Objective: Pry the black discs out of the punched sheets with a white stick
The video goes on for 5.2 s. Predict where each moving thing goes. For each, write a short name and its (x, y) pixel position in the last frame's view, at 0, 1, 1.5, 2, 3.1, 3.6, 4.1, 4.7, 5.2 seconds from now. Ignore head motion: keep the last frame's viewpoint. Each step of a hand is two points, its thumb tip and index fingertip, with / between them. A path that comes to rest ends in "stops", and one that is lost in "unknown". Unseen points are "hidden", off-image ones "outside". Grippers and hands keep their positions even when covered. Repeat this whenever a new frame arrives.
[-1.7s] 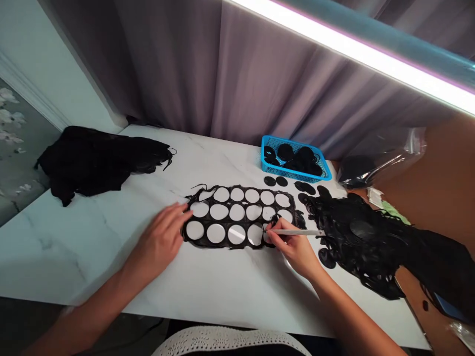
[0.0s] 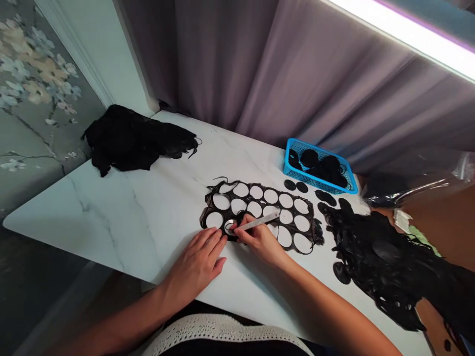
white stick: (258, 222) (250, 246) (249, 198) (266, 193) (234, 253) (297, 190) (348, 215) (347, 216) (347, 219)
bunch of black rings: (236, 223) (233, 226) (223, 209) (236, 192) (210, 227) (260, 197) (302, 220) (305, 205) (309, 215)
left hand: (223, 254)/(229, 239) (221, 253)/(228, 242) (213, 250)/(218, 236) (208, 253)/(213, 237) (204, 251)/(212, 244) (211, 239)/(220, 230) (299, 229)/(307, 196) (309, 199)/(310, 189) (315, 206)/(314, 198)
right hand: (235, 229)/(241, 235) (245, 228)/(242, 233) (227, 206)/(235, 211) (239, 192)/(244, 200) (216, 245)/(218, 252) (268, 191)/(280, 198) (321, 220)/(325, 228) (329, 211)/(329, 218) (341, 206)/(323, 218)

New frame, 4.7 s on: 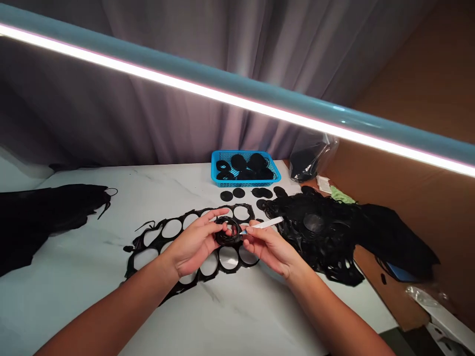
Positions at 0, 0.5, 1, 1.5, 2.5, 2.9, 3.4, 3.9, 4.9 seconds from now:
white stick: (266, 224) (266, 228) (271, 243) (260, 267) (251, 263) (252, 253) (234, 203) (224, 178) (270, 243)
black punched sheet with empty holes: (187, 242) (187, 242) (187, 242) (187, 242) (187, 242) (187, 242) (187, 242) (187, 242) (203, 254)
bunch of black rings: (227, 231) (232, 241) (235, 242) (240, 238) (231, 245) (233, 233) (230, 205) (221, 172) hidden
left hand: (226, 225)/(230, 211) (230, 231)/(235, 218) (231, 234)/(235, 220) (229, 226)/(237, 228) (235, 243)/(235, 211) (231, 235)/(235, 202) (230, 204)/(229, 187) (225, 162)/(222, 157) (57, 215)/(62, 207)
right hand: (247, 229)/(256, 232) (255, 218)/(251, 234) (244, 235)/(257, 238) (243, 242)/(254, 247) (234, 247)/(255, 244) (239, 237)/(253, 235) (237, 198)/(252, 200) (228, 176)/(227, 175) (244, 229)/(258, 237)

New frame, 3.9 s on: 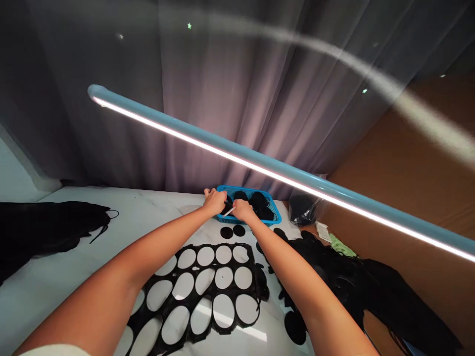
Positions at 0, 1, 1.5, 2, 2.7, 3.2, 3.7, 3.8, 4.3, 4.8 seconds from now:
white stick: (229, 212) (276, 294) (261, 320) (240, 354) (239, 254) (288, 339) (268, 353) outside outside outside
black punched sheet with empty holes: (200, 287) (195, 307) hidden hidden hidden hidden hidden hidden hidden hidden
black punched sheet with discs: hidden (56, 238) (43, 242) (121, 322) (168, 298) (178, 292) (172, 306) (173, 306) (177, 288) (176, 295)
single thin black ring: hidden hidden hidden hidden hidden (234, 317) (234, 317) (234, 317) (234, 317) outside
left hand: (232, 196)/(229, 191) (63, 231)/(70, 223) (65, 242)/(70, 230) outside (129, 252)/(120, 253) (72, 333)/(94, 333) (197, 354)/(196, 343) outside/(224, 345) (236, 283)/(229, 287) (247, 281)/(258, 306)
right hand: (233, 211)/(232, 209) (249, 273)/(263, 285) unknown

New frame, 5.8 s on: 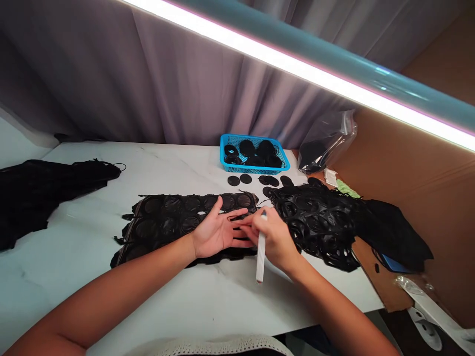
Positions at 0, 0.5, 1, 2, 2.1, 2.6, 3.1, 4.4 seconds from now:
white stick: (261, 253) (269, 232) (244, 157) (279, 238) (282, 238) (278, 237) (273, 258) (266, 215)
left hand: (221, 197)/(250, 210) (220, 194)/(245, 194) (233, 216)/(236, 208) (239, 272)/(254, 255) (239, 273)/(255, 255) (240, 272)/(256, 255) (238, 271)/(254, 254) (240, 252)/(248, 230)
right hand: (245, 228)/(257, 240) (246, 214)/(264, 223) (235, 155)/(246, 156) (256, 240)/(257, 241) (256, 240)/(259, 243) (259, 244)/(261, 249) (270, 238)/(266, 239) (250, 222)/(257, 228)

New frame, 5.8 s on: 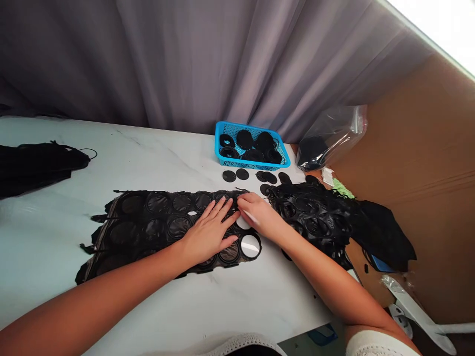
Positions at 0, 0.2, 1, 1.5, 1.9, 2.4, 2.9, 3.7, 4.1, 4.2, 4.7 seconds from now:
white stick: (251, 217) (249, 213) (239, 198) (242, 198) (244, 197) (239, 197) (233, 219) (248, 223) (246, 221) (245, 221) (277, 201)
left hand: (235, 236)/(240, 213) (235, 236)/(240, 213) (218, 239)/(220, 214) (217, 239)/(220, 214) (218, 236)/(219, 215) (219, 232)/(221, 214) (218, 232)/(221, 213) (216, 264)/(225, 237) stops
right hand: (241, 206)/(240, 211) (267, 184)/(264, 189) (223, 206)/(226, 211) (225, 203)/(225, 210) (226, 206)/(229, 210) (224, 206)/(226, 208) (227, 205)/(224, 208) (229, 229)/(232, 237) (227, 231)/(232, 237) (227, 231)/(233, 238) (262, 198)/(258, 201)

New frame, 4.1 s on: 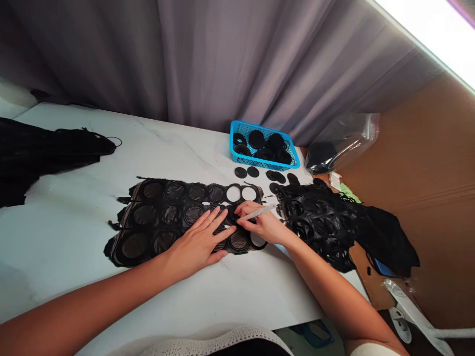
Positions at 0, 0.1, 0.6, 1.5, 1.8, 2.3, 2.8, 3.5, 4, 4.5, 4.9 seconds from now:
white stick: (257, 213) (257, 212) (288, 197) (262, 240) (253, 267) (366, 224) (243, 244) (269, 201) (238, 213) (231, 247) (245, 187)
left hand: (226, 251)/(236, 229) (226, 251)/(236, 229) (226, 252)/(236, 229) (222, 275)/(242, 253) (221, 274)/(240, 255) (212, 284)/(227, 253) (201, 286)/(218, 259) (199, 288)/(218, 262) (207, 260)/(216, 231) (206, 261)/(216, 232) (211, 242)/(214, 216)
right hand: (239, 220)/(243, 227) (239, 220)/(244, 227) (273, 193)/(268, 195) (243, 248)/(250, 256) (248, 241)/(242, 244) (335, 209)/(338, 217) (220, 254)/(227, 260) (251, 203)/(248, 207) (219, 223)/(222, 229) (220, 228)/(217, 232) (232, 187)/(230, 191)

